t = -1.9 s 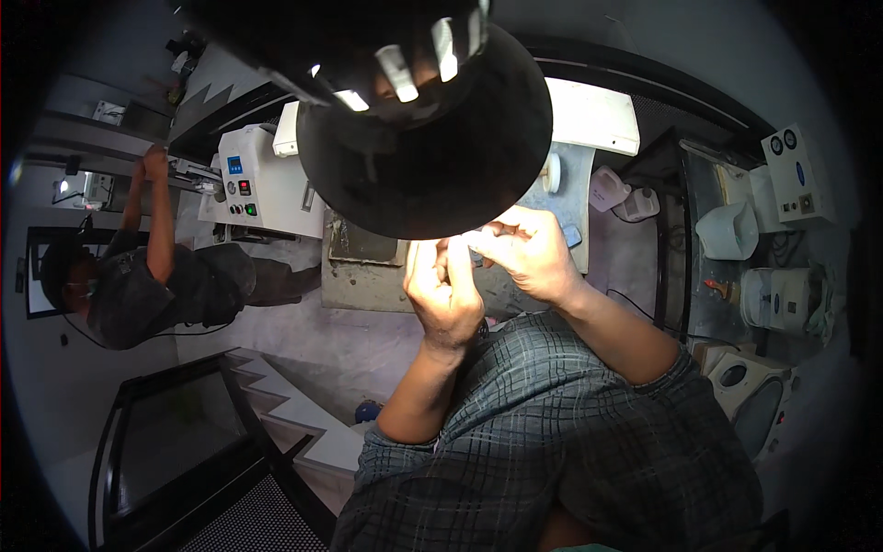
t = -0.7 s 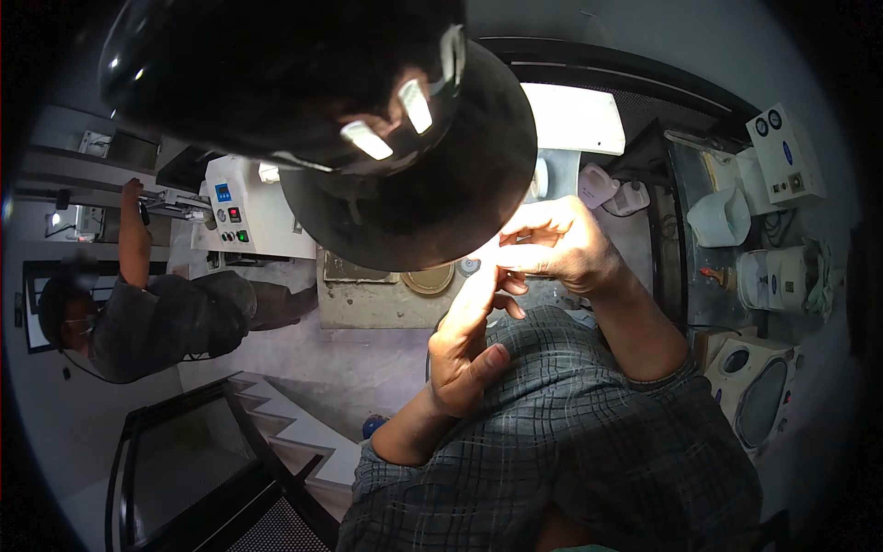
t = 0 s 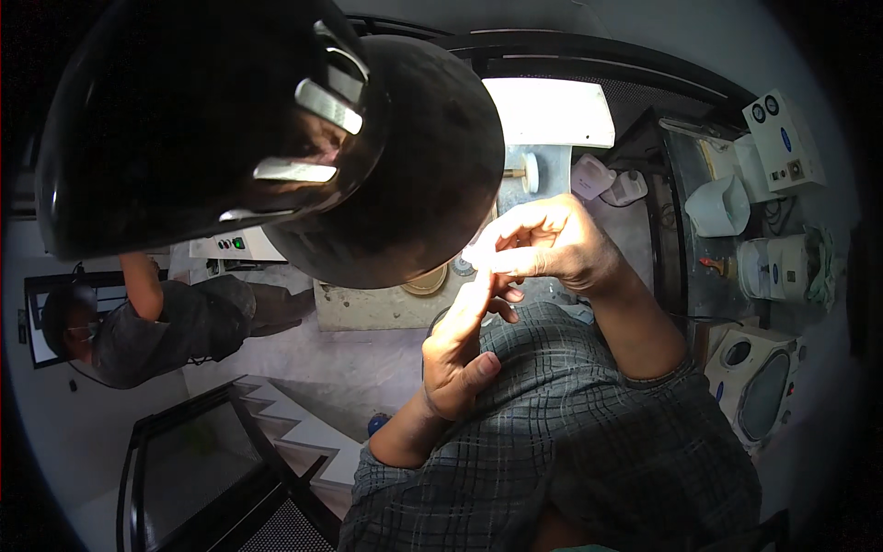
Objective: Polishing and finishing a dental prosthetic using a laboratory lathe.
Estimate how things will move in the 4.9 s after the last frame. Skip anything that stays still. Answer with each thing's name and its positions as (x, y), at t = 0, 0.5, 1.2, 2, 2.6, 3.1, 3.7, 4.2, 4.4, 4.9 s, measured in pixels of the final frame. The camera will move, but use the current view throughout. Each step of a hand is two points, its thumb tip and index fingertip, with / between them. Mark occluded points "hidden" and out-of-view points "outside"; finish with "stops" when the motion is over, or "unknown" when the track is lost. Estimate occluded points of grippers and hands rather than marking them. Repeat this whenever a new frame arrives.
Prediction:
small pink denture: (479, 257) (560, 208) (524, 243) (510, 244) (505, 244) (519, 223) (519, 209) (513, 210) stops
left hand: (498, 356)/(490, 265) (465, 303)/(463, 251) (513, 254)/(513, 225) (500, 239)/(508, 238) (496, 238)/(504, 238) (511, 222)/(514, 226) (514, 208)/(518, 207) (510, 204)/(514, 204) stops
right hand: (504, 256)/(487, 248) (570, 220)/(558, 205) (542, 237)/(533, 244) (526, 238)/(522, 249) (526, 237)/(515, 242) (525, 222)/(521, 222) (524, 207)/(523, 209) stops

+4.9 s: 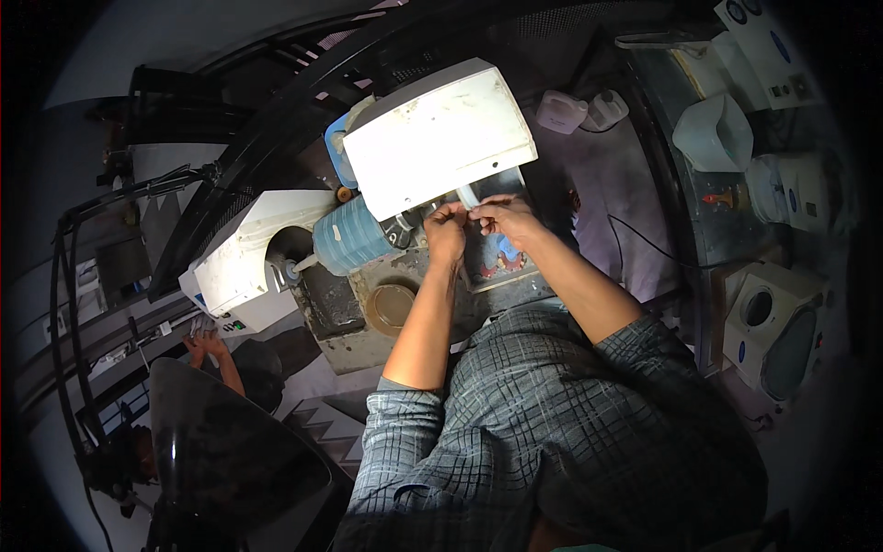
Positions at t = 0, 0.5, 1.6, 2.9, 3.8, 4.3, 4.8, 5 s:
small pink denture: (466, 213) (468, 211) (476, 211) (479, 211) (488, 229) (470, 240) (475, 217) (477, 209)
left hand: (464, 206)/(468, 203) (465, 198)/(471, 199) (467, 202)/(473, 202) (468, 200)/(479, 200) (475, 217)/(482, 218) (473, 234)/(475, 233) (476, 217)/(479, 211) (472, 209)/(478, 207)
right hand: (474, 208)/(476, 205) (474, 207)/(477, 203) (481, 201)/(480, 204) (485, 198)/(482, 201) (497, 210)/(496, 203) (486, 199)/(491, 191) (482, 215)/(484, 213) (481, 208)/(483, 207)

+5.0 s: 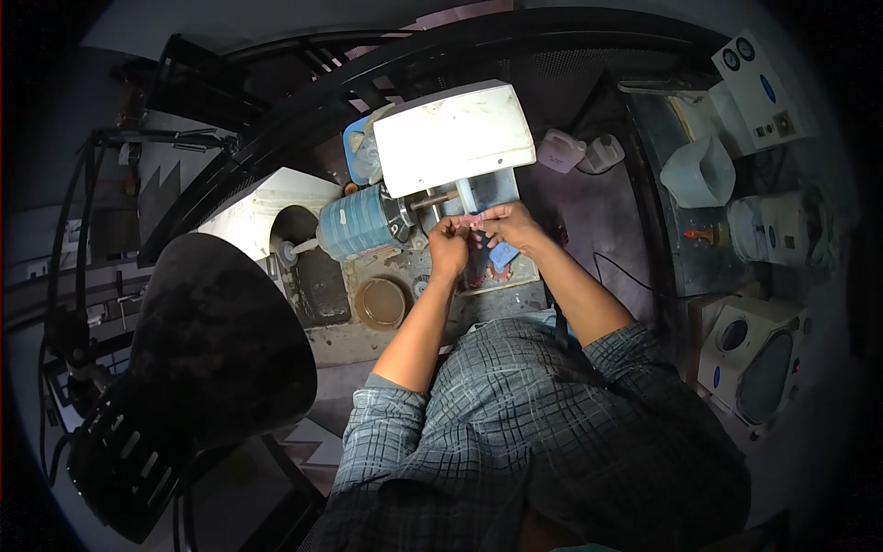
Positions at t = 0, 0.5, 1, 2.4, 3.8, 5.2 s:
small pink denture: (470, 221) (454, 213) (459, 212) (476, 206) (481, 224) (467, 236)
left hand: (466, 220)/(472, 219) (455, 207)/(460, 209) (460, 208)/(465, 210) (465, 197)/(471, 200) (469, 211)/(475, 215) (459, 232)/(465, 235)
right hand: (474, 220)/(476, 220) (467, 214)/(469, 214) (472, 212)/(474, 211) (480, 202)/(478, 200) (484, 222)/(482, 219) (501, 233)/(497, 226)

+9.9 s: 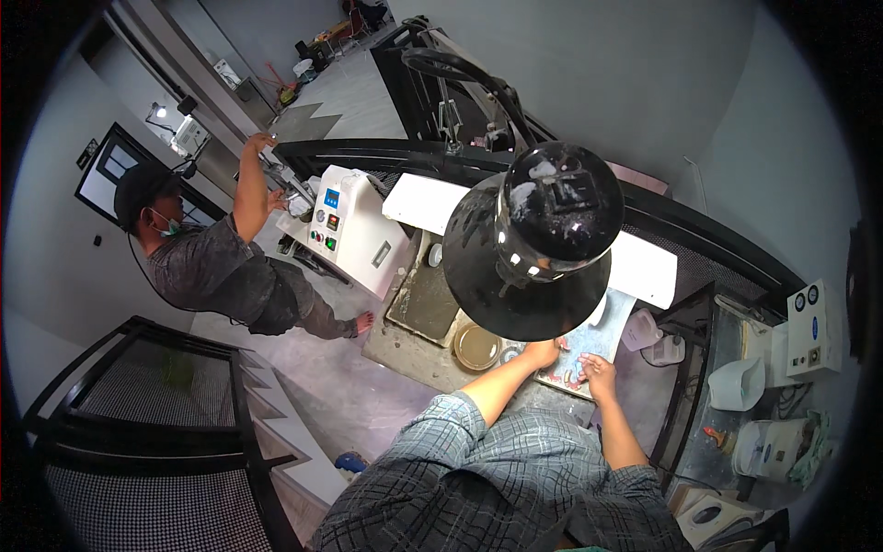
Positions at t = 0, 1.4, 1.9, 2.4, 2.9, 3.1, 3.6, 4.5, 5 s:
small pink denture: (561, 342) (561, 343) (562, 343) (562, 343) (561, 343) (561, 342) (562, 344) (570, 324) (569, 322)
left hand: (559, 336)/(560, 339) (560, 336)/(560, 339) (560, 336)/(560, 339) (560, 336)/(560, 340) (558, 336)/(560, 340) (557, 335)/(559, 339) (558, 336)/(563, 340) (573, 320)/(573, 322) (569, 319)/(572, 322)

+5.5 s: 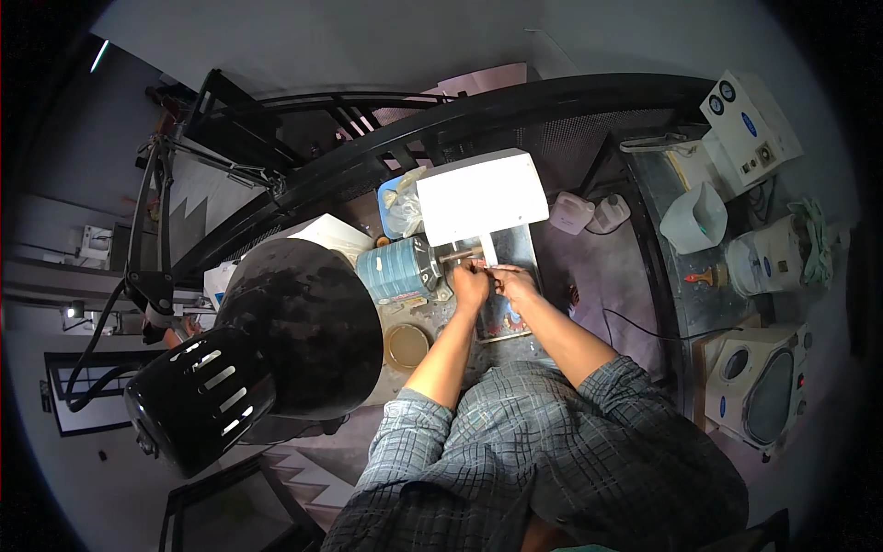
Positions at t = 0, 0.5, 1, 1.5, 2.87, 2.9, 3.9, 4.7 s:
small pink denture: (480, 265) (483, 264) (483, 285) (521, 305) stops
left hand: (476, 263)/(481, 263) (479, 263)/(484, 262) (475, 275)/(483, 278) (480, 285)/(486, 288) (487, 285)/(489, 287) stops
right hand: (490, 266)/(490, 266) (491, 266)/(491, 265) (491, 284)/(490, 281) (516, 292)/(512, 290) stops

